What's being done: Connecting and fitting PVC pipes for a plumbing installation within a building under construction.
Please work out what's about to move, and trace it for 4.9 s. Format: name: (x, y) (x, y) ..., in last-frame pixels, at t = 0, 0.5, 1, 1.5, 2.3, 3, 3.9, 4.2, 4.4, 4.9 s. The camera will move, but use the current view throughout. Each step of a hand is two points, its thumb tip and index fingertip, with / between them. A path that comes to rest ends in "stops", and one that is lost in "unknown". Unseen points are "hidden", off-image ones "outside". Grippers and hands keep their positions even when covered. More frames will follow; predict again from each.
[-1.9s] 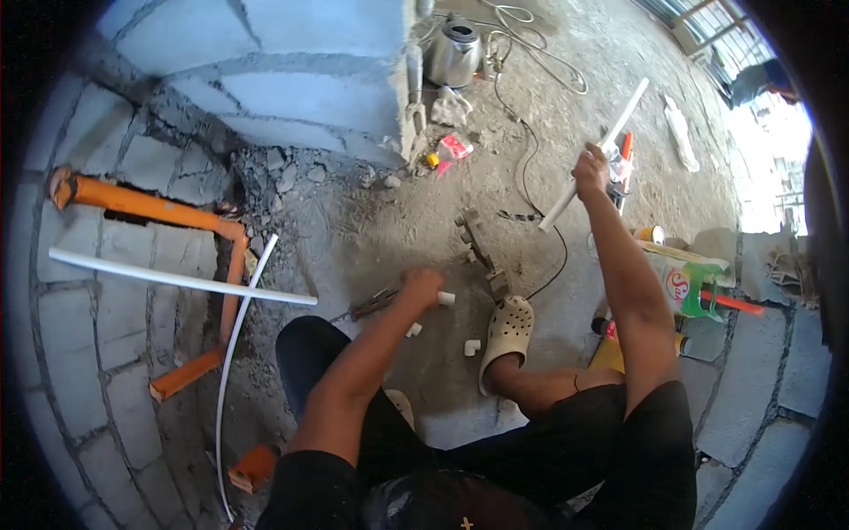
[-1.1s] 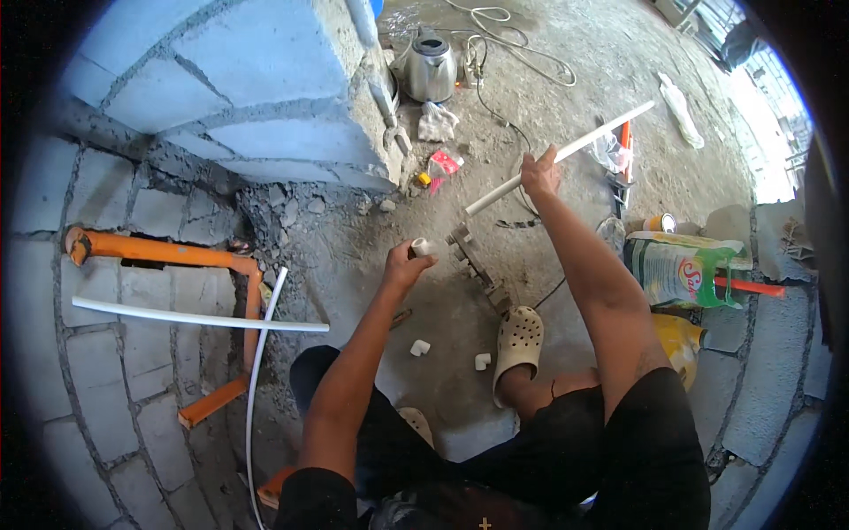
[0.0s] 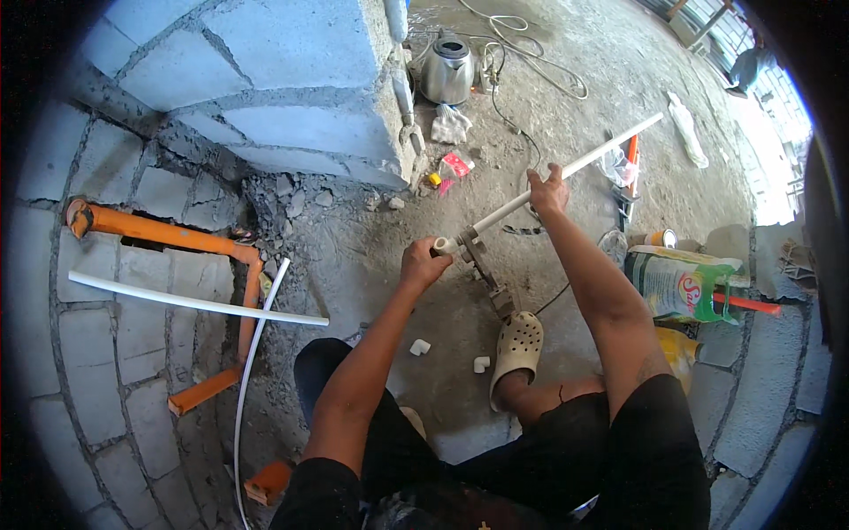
straight white plastic pipe: (568, 171) (559, 175) (562, 187) (567, 181) (563, 175) stops
right hand: (529, 172)/(552, 167) (513, 194)/(526, 192) stops

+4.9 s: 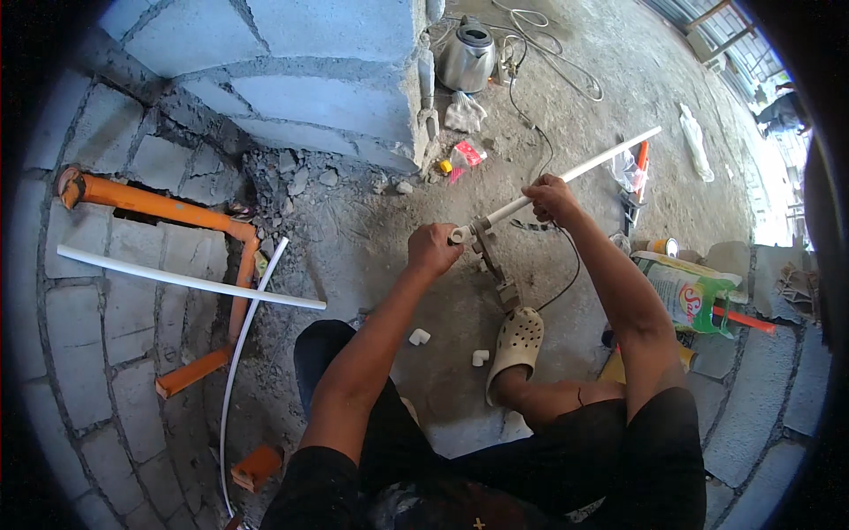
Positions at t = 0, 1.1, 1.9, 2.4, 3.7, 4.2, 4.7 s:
white plastic tee fitting: (459, 236) (460, 231) (462, 232) (463, 232) (424, 243) (429, 249) (419, 254)
left hand: (462, 245)/(456, 239) (466, 242)/(460, 241) (468, 242)/(458, 236) (465, 241)/(461, 236) (428, 254)/(420, 246) (429, 259)/(418, 250) (419, 262)/(410, 253)

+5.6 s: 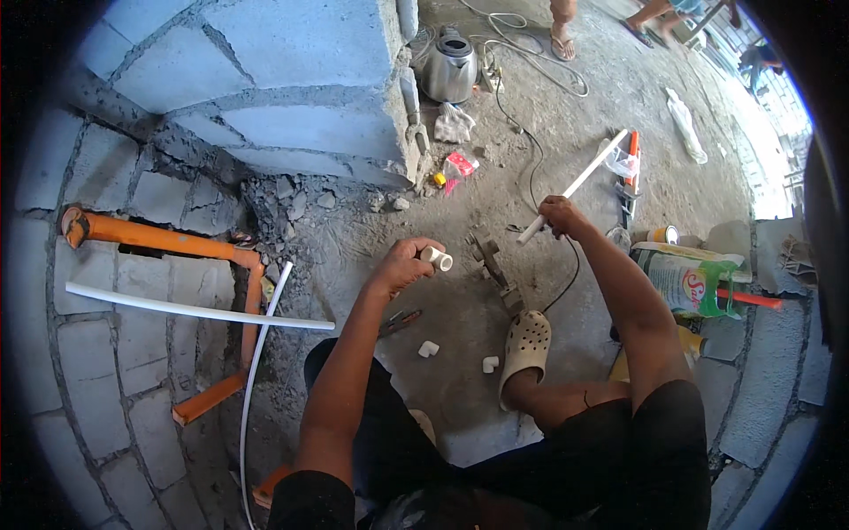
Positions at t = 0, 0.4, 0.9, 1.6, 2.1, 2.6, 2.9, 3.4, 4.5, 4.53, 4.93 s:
straight white plastic pipe: (574, 185) (574, 186) (574, 170) (566, 173) (573, 178) (575, 181) (575, 182) (550, 183) (561, 184) (560, 183) (554, 203)
white plastic tee fitting: (436, 258) (437, 253) (450, 248) (452, 247) (457, 247) (461, 245) (456, 251) (423, 267) (434, 271) stops
left hand: (431, 271)/(443, 254) (435, 263)/(437, 250) (450, 253)/(445, 248) (454, 256)/(447, 251) (458, 257)/(449, 252) (461, 258)/(454, 251) (455, 263)/(449, 256) (424, 275)/(421, 263) (434, 276)/(433, 264) (436, 275)/(434, 263) (443, 278)/(437, 258)
right hand: (541, 209)/(540, 215) (538, 207)/(538, 211) (522, 189)/(524, 193) (512, 193)/(514, 198) (514, 195)/(517, 201) (516, 199)/(523, 207) (512, 203)/(517, 213) (493, 212)/(491, 216) (501, 224)/(502, 221) (502, 228)/(502, 222) (512, 226)/(510, 221)

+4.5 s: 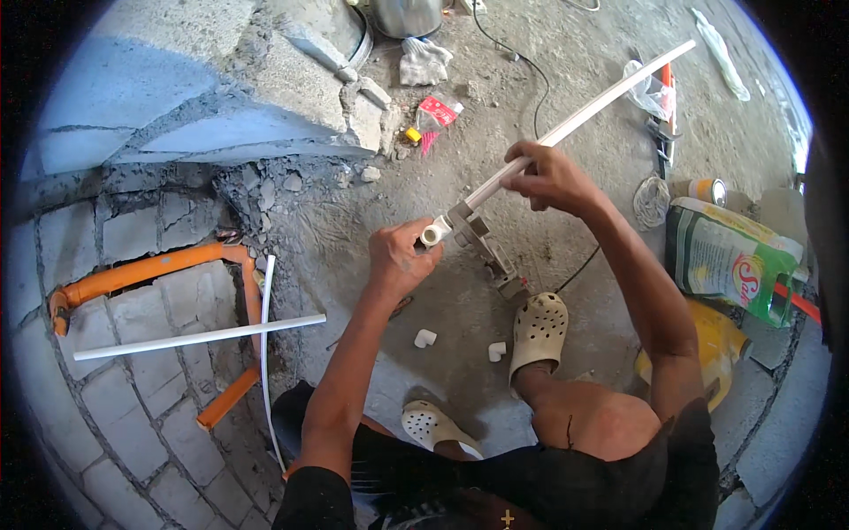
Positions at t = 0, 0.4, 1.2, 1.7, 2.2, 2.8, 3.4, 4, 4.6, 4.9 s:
straight white plastic pipe: (578, 117) (573, 142) (618, 132) (639, 138) (651, 146) (677, 143) (657, 142) (658, 140) (673, 144) (655, 147)
white plastic tee fitting: (435, 233) (440, 235) (447, 209) (474, 202) (482, 215) (485, 210) (487, 206) stops
left hand: (436, 240)/(432, 225) (443, 243)/(433, 220) (452, 219)/(446, 207) (476, 213)/(471, 190) (484, 226)/(475, 199) (487, 222)/(477, 193) (476, 213)/(478, 190) (425, 155)/(478, 139) stops
right hand: (510, 177)/(511, 168) (522, 172)/(520, 167) (535, 181)/(520, 158) (560, 182)/(549, 158) (572, 192)/(559, 166) (570, 189)/(577, 177) (570, 179)/(583, 168) (569, 183)/(578, 168) (560, 179)/(582, 182) (571, 187)/(572, 172)

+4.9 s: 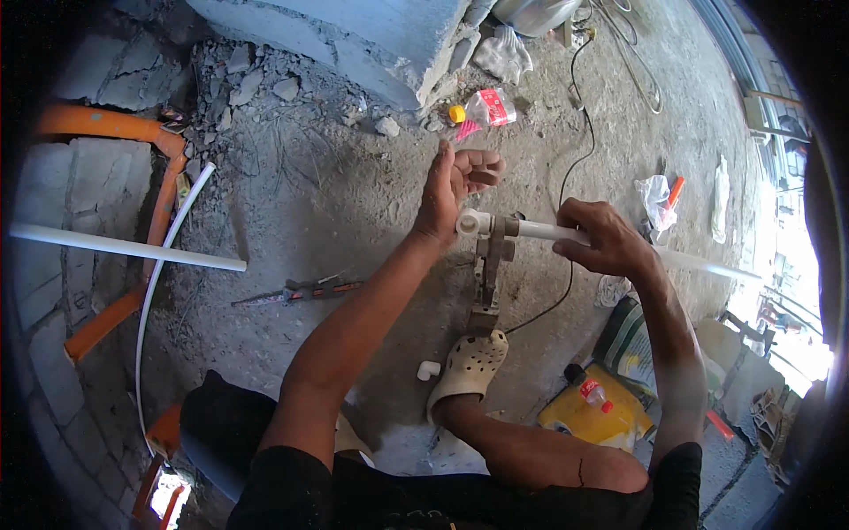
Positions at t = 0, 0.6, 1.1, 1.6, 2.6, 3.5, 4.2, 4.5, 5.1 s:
straight white plastic pipe: (650, 250) (646, 244) (646, 248) (641, 243) (645, 251) (654, 254) (639, 250) (632, 248) (622, 248)
white plastic tee fitting: (474, 223) (468, 224) (467, 225) (470, 223) (475, 230) (478, 230) (481, 230) (478, 229) (446, 217)
left hand: (436, 141)/(492, 156) (432, 138)/(493, 156) (430, 141)/(489, 156) (439, 140)/(492, 158) (439, 146)/(495, 160) (443, 146)/(496, 161) (447, 147)/(499, 163) (447, 149)/(492, 164) (437, 219)/(441, 208)
right hand: (559, 243)/(565, 231) (556, 240)/(560, 226) (549, 234)/(561, 239) (551, 241)/(559, 229) (552, 242)/(559, 235) (549, 236)/(563, 245) (547, 234)/(562, 254) (544, 236)/(554, 239) (516, 227)/(529, 233)

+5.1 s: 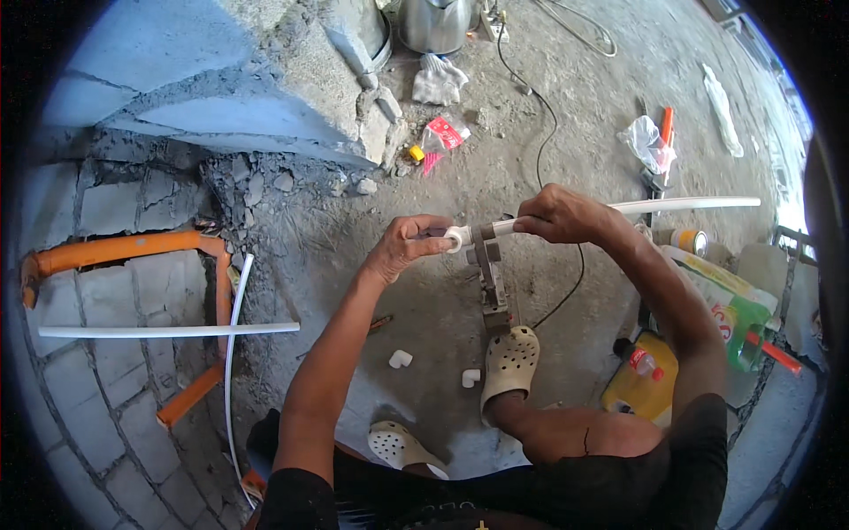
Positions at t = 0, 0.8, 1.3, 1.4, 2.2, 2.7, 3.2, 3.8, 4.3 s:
straight white plastic pipe: (629, 207) (638, 212) (638, 212) (637, 212) (652, 204) (615, 295) (627, 319) (632, 318) (611, 312)
white plastic tee fitting: (456, 238) (465, 238) (466, 235) (466, 235) (463, 238) (461, 236) (464, 227) (473, 228) (409, 263)
left hand: (446, 243)/(451, 231) (461, 248)/(460, 234) (464, 255)/(459, 228) (464, 255)/(459, 226) (455, 246)/(456, 236) (452, 220)/(457, 238) (453, 207)/(463, 231) (463, 236)/(464, 227) (407, 284)/(399, 257)
right hand: (520, 226)/(538, 226) (531, 228)/(546, 228) (535, 226)/(545, 226) (535, 227)/(545, 225) (561, 227)/(578, 217) (529, 330)/(530, 308) (514, 346)/(498, 318) (524, 342)/(508, 315) (516, 345)/(512, 325)

